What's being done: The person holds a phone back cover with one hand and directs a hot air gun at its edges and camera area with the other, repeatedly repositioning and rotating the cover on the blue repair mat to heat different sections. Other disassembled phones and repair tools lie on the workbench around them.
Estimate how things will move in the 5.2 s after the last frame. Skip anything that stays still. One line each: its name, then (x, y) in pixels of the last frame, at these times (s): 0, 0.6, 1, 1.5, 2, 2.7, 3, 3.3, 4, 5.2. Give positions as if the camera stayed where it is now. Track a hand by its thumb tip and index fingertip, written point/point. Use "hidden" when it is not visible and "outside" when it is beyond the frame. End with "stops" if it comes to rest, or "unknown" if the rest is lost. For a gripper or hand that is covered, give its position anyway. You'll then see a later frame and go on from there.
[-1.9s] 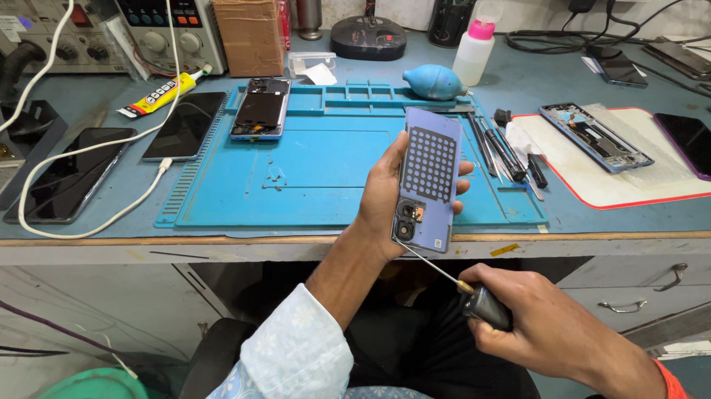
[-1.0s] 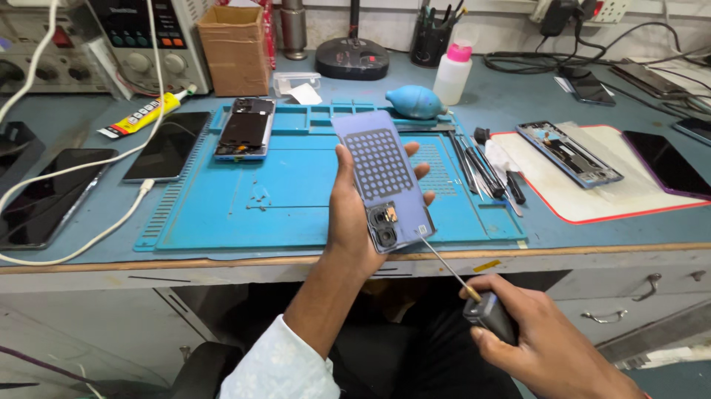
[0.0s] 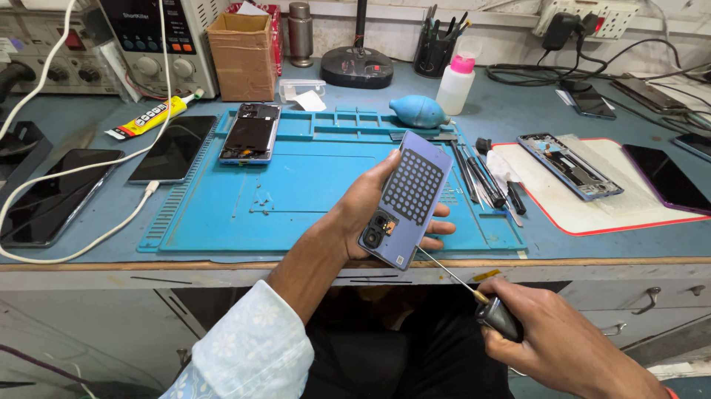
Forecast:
purple phone back cover: (407, 201) (405, 202) (405, 202) (405, 202) (405, 201) (404, 198) (402, 198) (397, 194) (377, 214) (377, 214)
black handheld tool with thin metal rod: (500, 318) (498, 317) (497, 318) (497, 319) (494, 320) (501, 312) (495, 314) (501, 310) (522, 315) (513, 327)
left hand: (393, 149)/(444, 176) (391, 151)/(442, 178) (391, 151)/(442, 177) (392, 151)/(444, 178) (391, 150)/(443, 176) (386, 148)/(438, 169) (384, 150)/(434, 169) (373, 149)/(416, 162) (412, 272)/(417, 261) (279, 214)/(275, 210)
right hand: (488, 334)/(483, 295) (492, 336)/(482, 296) (490, 335)/(479, 297) (486, 336)/(478, 297) (480, 340)/(473, 296) (484, 330)/(481, 291) (488, 333)/(479, 292) (489, 328)/(484, 284) (492, 339)/(491, 291) (482, 347)/(494, 306)

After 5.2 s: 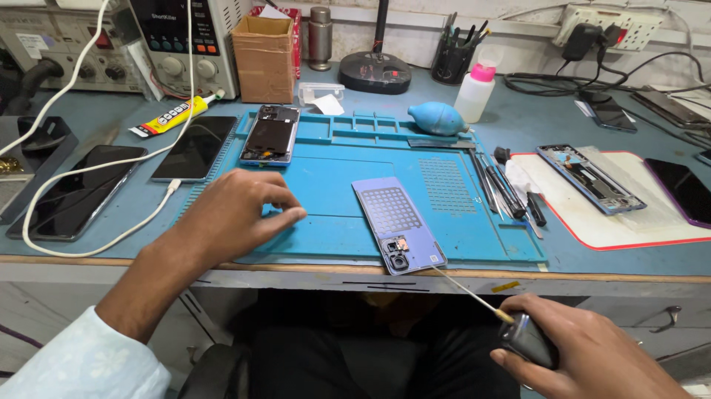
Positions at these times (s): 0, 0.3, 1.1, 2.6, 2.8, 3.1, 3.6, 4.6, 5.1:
purple phone back cover: (398, 223) (398, 223) (399, 214) (422, 238) stops
black handheld tool with thin metal rod: (528, 340) (534, 340) (562, 336) (560, 304) (560, 302) (558, 303) (550, 311) (538, 320) (546, 325)
left hand: (297, 217)/(292, 212) (287, 207)/(289, 193) (366, 227)/(409, 185) (404, 276)/(427, 202) (405, 276)/(426, 203) (405, 276)/(425, 204) (404, 275)/(424, 203) (406, 277)/(421, 205) (444, 308)/(467, 274)
right hand: (496, 359)/(509, 318) (500, 356)/(512, 318) (535, 350)/(537, 305) (549, 328)/(534, 280) (546, 327)/(531, 277) (547, 327)/(531, 279) (537, 335)/(521, 285) (520, 339)/(514, 294) (531, 353)/(511, 297)

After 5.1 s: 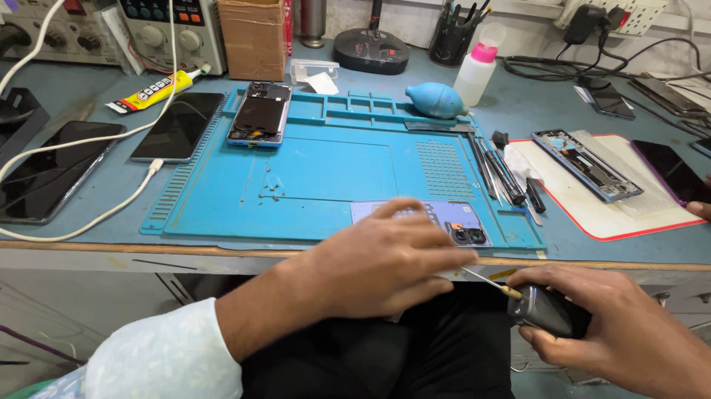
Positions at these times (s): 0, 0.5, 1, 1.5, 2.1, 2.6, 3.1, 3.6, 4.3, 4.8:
black handheld tool with thin metal rod: (544, 311) (513, 310) (497, 320) (491, 324) (492, 327) (486, 327) (483, 328) (484, 357) (524, 323) (558, 306)
left hand: (446, 296)/(469, 261) (394, 262)/(394, 256) (380, 264)/(382, 254) (376, 257)/(376, 248) (378, 254)/(374, 245) (372, 248)/(371, 239) (367, 240)/(365, 235) (221, 129)/(232, 127) (283, 190)/(285, 178) (374, 258)/(387, 193)
right hand: (529, 339)/(510, 283) (504, 341)/(491, 280) (486, 353)/(480, 277) (477, 352)/(482, 276) (478, 359)/(478, 274) (469, 356)/(476, 272) (466, 360)/(478, 271) (493, 354)/(462, 325) (501, 344)/(508, 290) (538, 327)/(530, 284)

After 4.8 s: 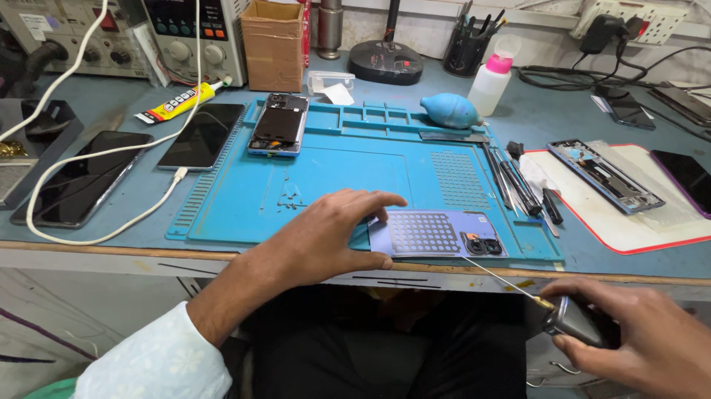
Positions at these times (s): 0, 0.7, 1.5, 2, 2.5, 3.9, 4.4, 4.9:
black handheld tool with thin metal rod: (577, 321) (581, 300) (573, 298) (566, 301) (578, 306) (558, 310) (544, 312) (572, 311)
left hand: (388, 268)/(401, 204) (393, 267)/(410, 193) (400, 262)/(409, 177) (399, 263)/(406, 180) (398, 264)/(399, 185) (401, 264)/(400, 185) (399, 264)/(398, 185) (396, 270)/(401, 194)
right hand: (556, 342)/(547, 298) (566, 327)/(551, 280) (556, 321)/(541, 271) (551, 326)/(537, 276) (561, 329)/(545, 279) (537, 331)/(520, 276) (531, 336)/(515, 286) (554, 335)/(538, 282)

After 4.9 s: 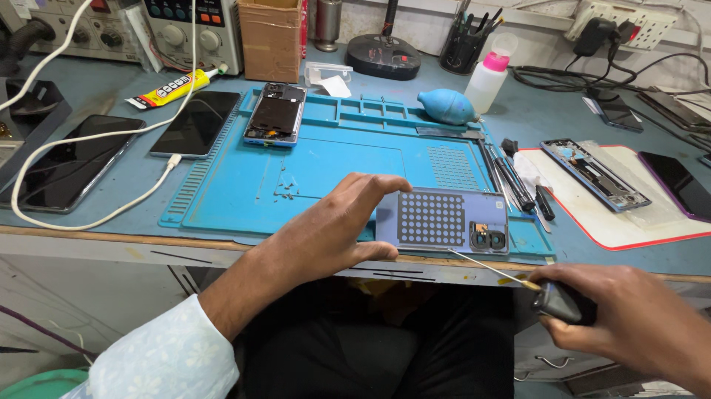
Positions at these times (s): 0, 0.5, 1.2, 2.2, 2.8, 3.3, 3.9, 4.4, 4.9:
purple phone back cover: (441, 219) (441, 221) (443, 221) (442, 220) (441, 220) (436, 212) (431, 225) (424, 226) (428, 230)
black handheld tool with thin metal rod: (562, 303) (569, 298) (554, 290) (538, 281) (523, 279) (537, 284) (557, 348) (561, 334) (551, 326)
left hand: (394, 261)/(402, 185) (395, 259)/(407, 184) (399, 258)/(408, 184) (400, 256)/(410, 182) (399, 255)/(409, 182) (400, 262)/(412, 179) (426, 220)/(407, 165) (432, 228)/(433, 192) (433, 229)/(435, 191)
right hand: (544, 325)/(530, 274) (555, 321)/(543, 273) (545, 314)/(529, 266) (533, 311)/(508, 255) (518, 310)/(498, 254) (520, 311)/(509, 252) (537, 329)/(527, 327) (546, 348)/(540, 316) (540, 340)/(538, 300)

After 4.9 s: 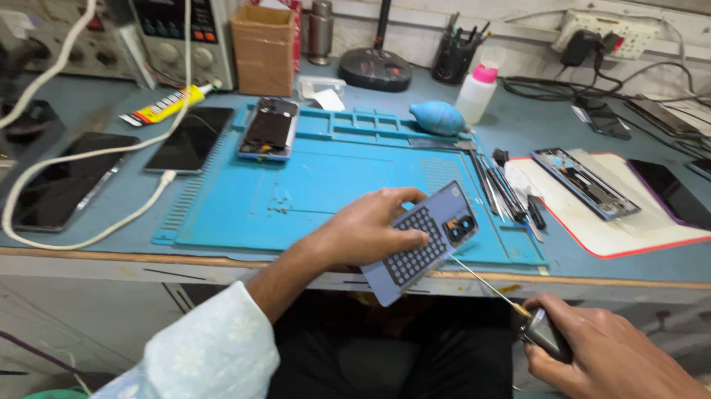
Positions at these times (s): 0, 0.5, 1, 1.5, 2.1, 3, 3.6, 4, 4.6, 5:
purple phone back cover: (420, 243) (416, 241) (416, 241) (415, 241) (417, 241) (415, 241) (410, 240) (413, 240) (411, 240) (403, 225)
black handheld tool with thin metal rod: (545, 336) (541, 331) (537, 329) (530, 331) (530, 332) (523, 336) (515, 336) (517, 337) (510, 341) (498, 343)
left hand: (424, 242)/(426, 203) (423, 238)/(421, 199) (419, 237)/(418, 202) (420, 236)/(420, 204) (422, 236)/(418, 200) (420, 235)/(418, 204) (413, 235)/(412, 202) (415, 237)/(413, 203) (414, 237)/(413, 203) (395, 226)/(396, 184)
right hand: (535, 351)/(532, 310) (534, 350)/(538, 318) (533, 350)/(530, 315) (523, 352)/(518, 322) (523, 351)/(518, 318) (513, 352)/(509, 319) (499, 351)/(495, 315) (502, 353)/(498, 318) (500, 359)/(495, 328) (482, 360)/(480, 325)

